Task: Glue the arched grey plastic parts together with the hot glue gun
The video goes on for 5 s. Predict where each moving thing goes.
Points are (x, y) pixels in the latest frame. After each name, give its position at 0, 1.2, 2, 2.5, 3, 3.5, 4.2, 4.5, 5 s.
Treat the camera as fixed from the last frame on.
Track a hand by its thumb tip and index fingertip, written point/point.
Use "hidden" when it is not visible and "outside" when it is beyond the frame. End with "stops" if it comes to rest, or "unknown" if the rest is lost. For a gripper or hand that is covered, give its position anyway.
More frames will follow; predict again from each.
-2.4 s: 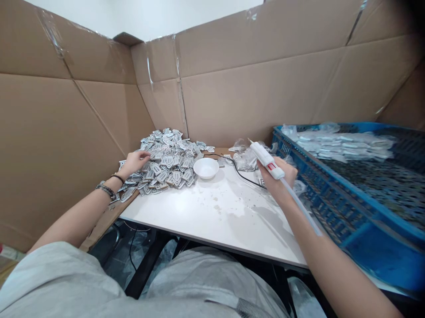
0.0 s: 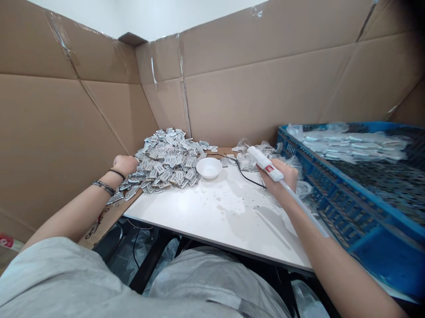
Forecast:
left hand: (140, 168)/(133, 169) (132, 170)/(133, 172) (154, 165)/(156, 164) (191, 174)/(201, 162) (207, 194)/(220, 179) (219, 233)/(199, 218) (163, 197)/(159, 217) (169, 186)/(160, 215) (188, 225)/(160, 212)

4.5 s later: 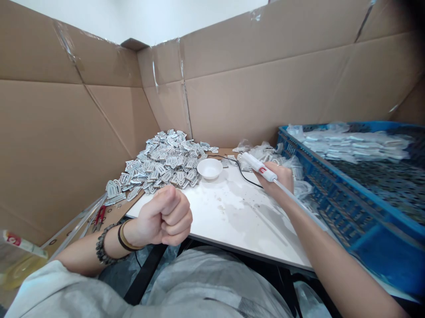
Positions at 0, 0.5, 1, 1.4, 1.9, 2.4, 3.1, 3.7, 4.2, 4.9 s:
white hot glue gun: (259, 168) (259, 167) (259, 168) (258, 169) (259, 169) (279, 165) (268, 191) (273, 189) (278, 190) (284, 192)
left hand: (170, 185)/(162, 213) (188, 222)/(162, 211) (193, 232)/(180, 220) (197, 218)/(196, 220) (189, 270)/(172, 226) (204, 223)/(192, 207) (198, 194)/(195, 201) (202, 187)/(197, 197) (207, 193)/(192, 192) (209, 199)/(209, 192)
right hand: (255, 169)/(262, 177) (255, 169)/(265, 178) (255, 170)/(263, 178) (254, 170)/(264, 179) (254, 171)/(264, 179) (244, 170)/(245, 173) (231, 199)/(243, 198) (237, 196)/(246, 196) (241, 196)/(245, 187) (246, 196)/(251, 194)

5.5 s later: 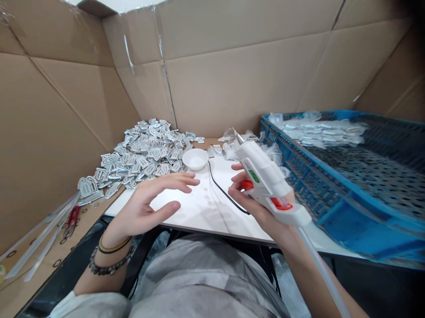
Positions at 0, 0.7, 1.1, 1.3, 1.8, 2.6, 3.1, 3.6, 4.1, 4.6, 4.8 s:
white hot glue gun: (266, 180) (265, 182) (266, 183) (266, 183) (270, 182) (272, 183) (269, 185) (260, 187) (253, 192) (253, 190) (257, 188)
left hand: (180, 205)/(191, 194) (171, 199)/(174, 197) (163, 194)/(171, 195) (160, 192)/(166, 194) (154, 183)/(159, 181) (173, 199)/(168, 185) (164, 191)/(176, 174) (197, 197)/(197, 184) (213, 181)/(212, 175) (219, 181)/(217, 177) (211, 180)/(213, 175)
right hand: (230, 185)/(236, 184) (231, 188)/(235, 183) (231, 189)/(235, 183) (232, 189)/(236, 183) (234, 189)/(239, 182) (235, 190)/(240, 190) (235, 192)/(239, 187) (229, 194)/(232, 194) (218, 198)/(228, 204) (219, 196)/(229, 182) (222, 195)/(232, 191)

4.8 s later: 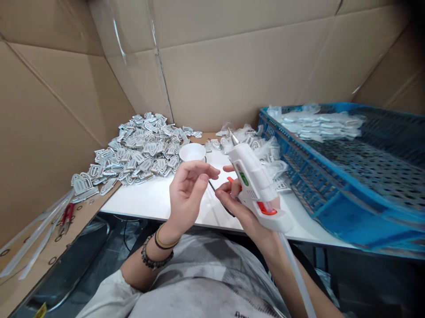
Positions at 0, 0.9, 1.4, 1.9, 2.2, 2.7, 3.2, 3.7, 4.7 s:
white hot glue gun: (254, 182) (247, 184) (250, 182) (259, 177) (262, 181) (258, 181) (275, 177) (273, 178) (269, 178)
left hand: (206, 175)/(209, 170) (215, 179)/(213, 174) (208, 174)/(207, 172) (203, 172)/(204, 169) (208, 173)/(208, 171) (206, 174)/(207, 172) (187, 196)/(195, 183) (161, 191)/(171, 190) (37, 181)/(35, 174)
right hand: (218, 189)/(229, 185) (211, 193)/(222, 176) (218, 188)/(224, 186) (236, 181)/(227, 175) (210, 195)/(220, 179) (213, 190)/(223, 171) (224, 184)/(232, 170) (224, 187)/(233, 169) (230, 184)/(233, 174)

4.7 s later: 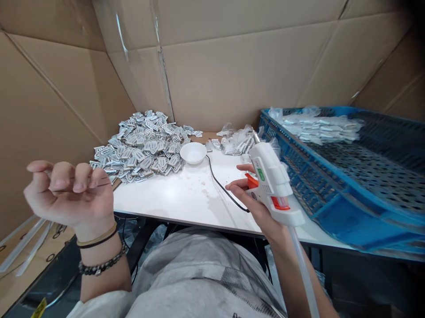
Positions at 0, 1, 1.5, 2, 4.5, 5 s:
white hot glue gun: (271, 178) (281, 175) (271, 178) (273, 179) (257, 172) (282, 138)
left hand: (37, 176)/(37, 169) (128, 180)/(143, 189) (129, 170)/(148, 189) (133, 170)/(146, 189) (71, 200)/(77, 207) (104, 162)/(105, 168)
right hand: (232, 184)/(235, 173) (238, 179)/(243, 166) (231, 184)/(235, 167) (234, 179)/(234, 167) (228, 177)/(232, 166) (247, 144)/(251, 145)

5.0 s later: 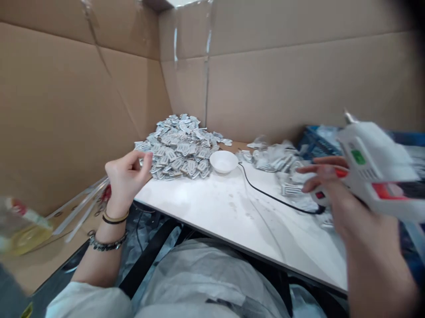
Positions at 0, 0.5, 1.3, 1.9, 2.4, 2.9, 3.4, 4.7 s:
white hot glue gun: (372, 166) (349, 144) (312, 160) (296, 166) (299, 168) (298, 165) (298, 166) (298, 162)
arched grey plastic part: hidden hidden (256, 192) (248, 175) (250, 173) (252, 181) (254, 189) (254, 189)
small clear plastic bag: hidden (297, 193) (257, 194) (247, 179) (241, 188) hidden hidden hidden
left hand: (152, 156)/(150, 162) (281, 205)/(288, 189) (255, 195)/(257, 186) (251, 181)/(248, 173) (251, 184)/(243, 180) unknown
right hand: (314, 164)/(313, 166) (319, 142)/(323, 142) (301, 159)/(301, 167) (287, 166)/(283, 174) (286, 166)/(283, 175) (287, 165)/(284, 172) (287, 165)/(285, 172) (289, 163)/(286, 169)

